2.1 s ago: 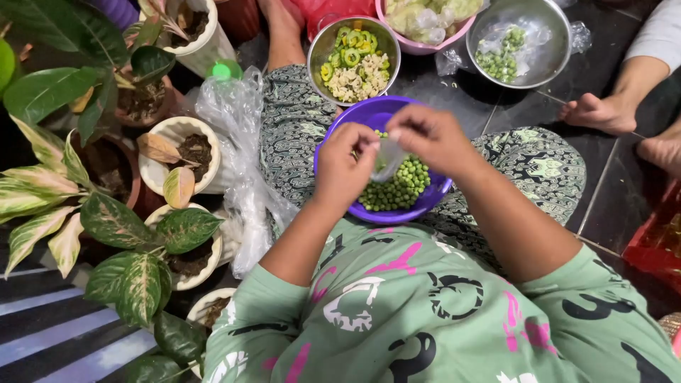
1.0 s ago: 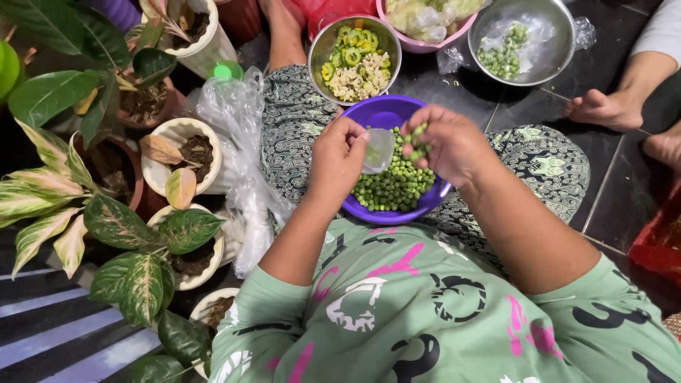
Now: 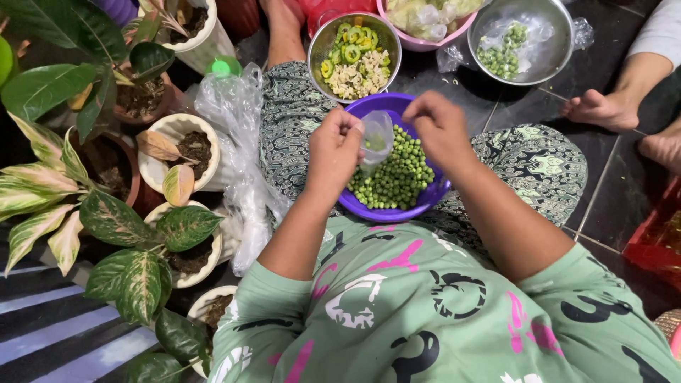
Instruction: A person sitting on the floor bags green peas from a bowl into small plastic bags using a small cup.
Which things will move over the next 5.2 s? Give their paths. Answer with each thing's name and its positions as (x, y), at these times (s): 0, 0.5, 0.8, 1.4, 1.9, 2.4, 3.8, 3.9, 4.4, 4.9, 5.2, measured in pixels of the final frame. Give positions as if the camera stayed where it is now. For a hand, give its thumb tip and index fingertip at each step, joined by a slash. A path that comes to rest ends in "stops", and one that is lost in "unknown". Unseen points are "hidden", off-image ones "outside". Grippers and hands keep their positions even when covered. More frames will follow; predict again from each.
small clear plastic bag: (375, 141) (372, 140) (373, 141) (387, 144) (377, 143) (396, 139) (446, 187) (454, 182) (415, 204) (399, 162) (401, 172)
left hand: (355, 128)/(361, 130) (357, 129)/(357, 130) (358, 132)/(359, 132) (371, 133)/(372, 133) (361, 129)/(364, 129) (383, 118)/(382, 115) (420, 215)/(422, 217) (417, 214)/(422, 210) (407, 224)/(407, 217) (371, 141)/(372, 138) (390, 140)/(397, 145)
right hand: (421, 120)/(406, 115) (382, 187)/(377, 184) (403, 134)/(402, 141) (414, 91)/(414, 97) (391, 123)/(395, 150) (378, 154)/(375, 137) (632, 74)/(614, 80) outside/(664, 87) (438, 205)/(425, 190) (450, 198)/(440, 210) (411, 208)/(409, 220)

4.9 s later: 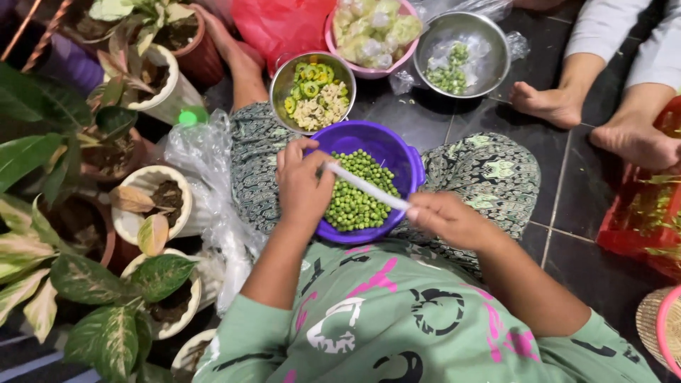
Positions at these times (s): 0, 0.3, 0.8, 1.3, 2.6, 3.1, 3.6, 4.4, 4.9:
small clear plastic bag: (360, 184) (364, 193) (376, 215) (375, 230) (375, 192) (373, 205) (385, 228) (458, 78) (458, 78)
left hand: (331, 168)/(331, 166) (345, 166)/(353, 170) (369, 198)/(380, 193) (366, 216)/(376, 219) (370, 204)/(367, 203) (365, 203)/(371, 201) (373, 211)/(383, 210) (221, 199)/(221, 184) (244, 228)/(232, 228)
right hand: (411, 212)/(405, 224) (379, 226)/(379, 239) (379, 222)/(387, 232) (666, 150)/(636, 158) (378, 202)/(379, 197) (381, 215)/(370, 209) (389, 202)/(384, 198) (474, 149)/(482, 136) (450, 176)/(449, 170)

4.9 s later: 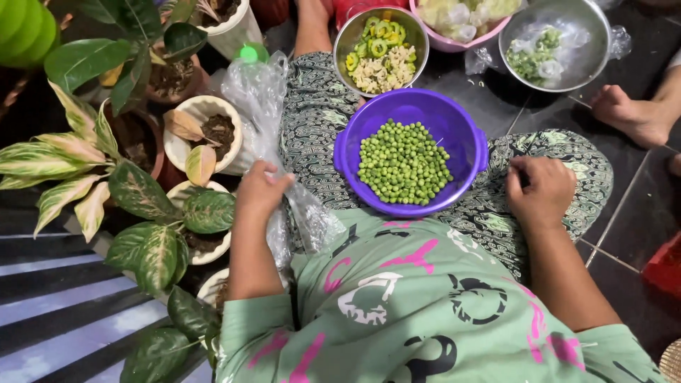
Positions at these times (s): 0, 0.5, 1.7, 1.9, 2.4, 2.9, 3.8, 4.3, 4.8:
small clear plastic bag: (279, 181) (320, 160) (432, 153) (418, 166) (472, 129) (386, 116) (337, 127) (334, 129) (362, 133)
two-handled steel pot of sliced vegetables: (380, 51) (380, 51) (380, 51) (380, 51) (380, 51) (380, 51) (380, 51) (385, 52) (440, 25)
left hand: (290, 177)/(277, 175) (323, 177)/(324, 167) (422, 202)/(400, 137) (413, 179)/(413, 174) (411, 185)/(399, 144) (358, 162)/(356, 159) (311, 156)/(311, 167) (314, 154)/(312, 165) (350, 174)/(350, 171)
right hand: (513, 171)/(512, 164) (511, 168)/(510, 166) (435, 163)/(437, 138) (432, 173)/(421, 156) (453, 144)/(448, 148) (490, 96)/(487, 97) (443, 93)/(443, 88) (423, 82)/(426, 84) (473, 66)/(475, 67)

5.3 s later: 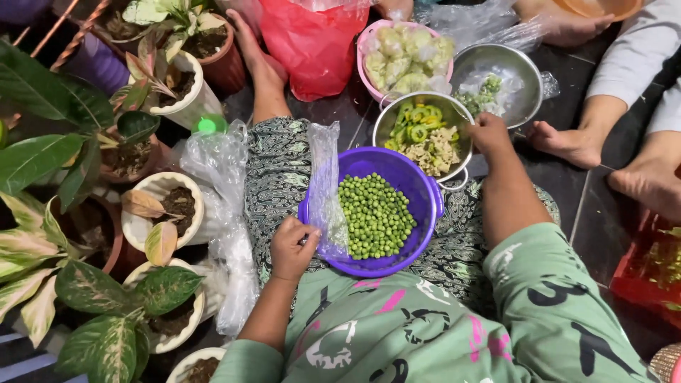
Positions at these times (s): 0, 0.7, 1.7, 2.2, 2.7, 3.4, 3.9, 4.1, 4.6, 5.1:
small clear plastic bag: (328, 189) (322, 188) (331, 195) (346, 200) (344, 202) (411, 202) (400, 186) (367, 181) (351, 186) (369, 186)
two-handled steel pot of sliced vegetables: (424, 136) (486, 109) (584, 262) (574, 267) stops
left hand: (317, 231)/(317, 232) (315, 230)/(313, 229) (323, 223)/(324, 222) (348, 216)/(332, 234) (348, 211)/(342, 234) (369, 200)/(376, 197) (355, 208)/(338, 176) (382, 233)/(372, 214) (356, 214)/(359, 213) (358, 225)/(357, 218)
right hand: (467, 126)/(467, 129) (542, 126)/(545, 130) (624, 295)/(633, 305) (553, 214)/(560, 212) (385, 230)/(383, 226) (452, 245)/(443, 162) (421, 209)/(425, 203) (392, 225)/(386, 216) (389, 215)/(387, 216) (389, 229)/(392, 228)

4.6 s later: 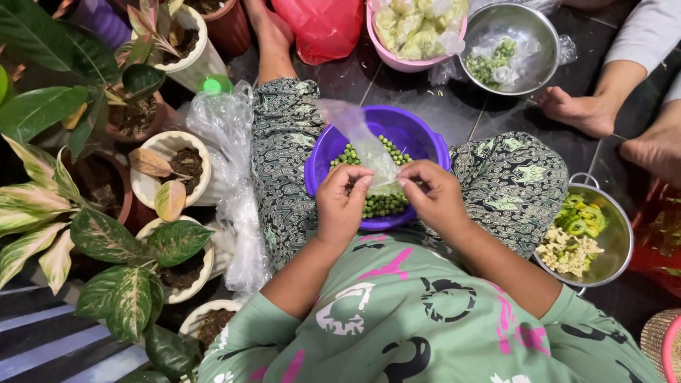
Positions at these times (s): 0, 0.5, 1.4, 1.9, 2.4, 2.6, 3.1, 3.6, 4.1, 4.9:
small clear plastic bag: (364, 147) (382, 148) (373, 188) (366, 175) (368, 183) (375, 160) (384, 162) (382, 157) (378, 171) (324, 166)
left hand: (369, 175)/(372, 174) (369, 186)/(369, 180) (379, 182)/(378, 201) (348, 168)/(353, 170) (373, 178)/(376, 191) (399, 207)/(374, 173) (359, 189)/(364, 162) (366, 185)/(367, 181) (376, 189)/(370, 172) (347, 179)/(310, 137)
right hand: (400, 178)/(399, 179) (399, 192)/(403, 191) (402, 209)/(407, 217) (401, 206)/(397, 167) (407, 181)/(403, 179) (406, 182)/(410, 189) (402, 185)/(405, 188) (390, 193)/(398, 175) (390, 185)/(390, 176) (363, 200)/(359, 162)

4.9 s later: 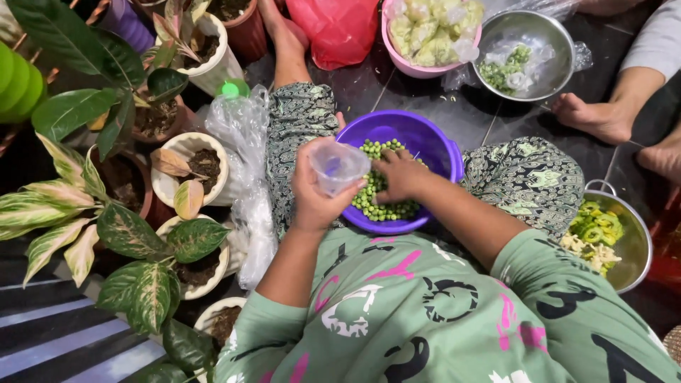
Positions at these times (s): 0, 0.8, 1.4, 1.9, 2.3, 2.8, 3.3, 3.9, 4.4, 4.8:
small clear plastic bag: (339, 167) (355, 167) (386, 167) (355, 164) (358, 170) (375, 178) (378, 178) (357, 169) (366, 175) (382, 179)
left hand: (361, 180)/(326, 139) (373, 179)/(348, 149) (399, 185)/(386, 153) (371, 176)/(350, 147) (373, 181)/(352, 152) (387, 189)/(371, 155) (391, 190)/(375, 160) (372, 180)/(349, 150) (379, 185)/(358, 153) (394, 193)/(382, 158)
right hand: (375, 203)/(371, 165) (405, 144)/(396, 156) (415, 121)/(405, 132) (394, 189)/(392, 170) (388, 209)/(380, 202) (436, 117)/(418, 128) (398, 131)/(397, 144) (379, 213)/(375, 189) (409, 144)/(403, 141) (418, 117)/(403, 120)

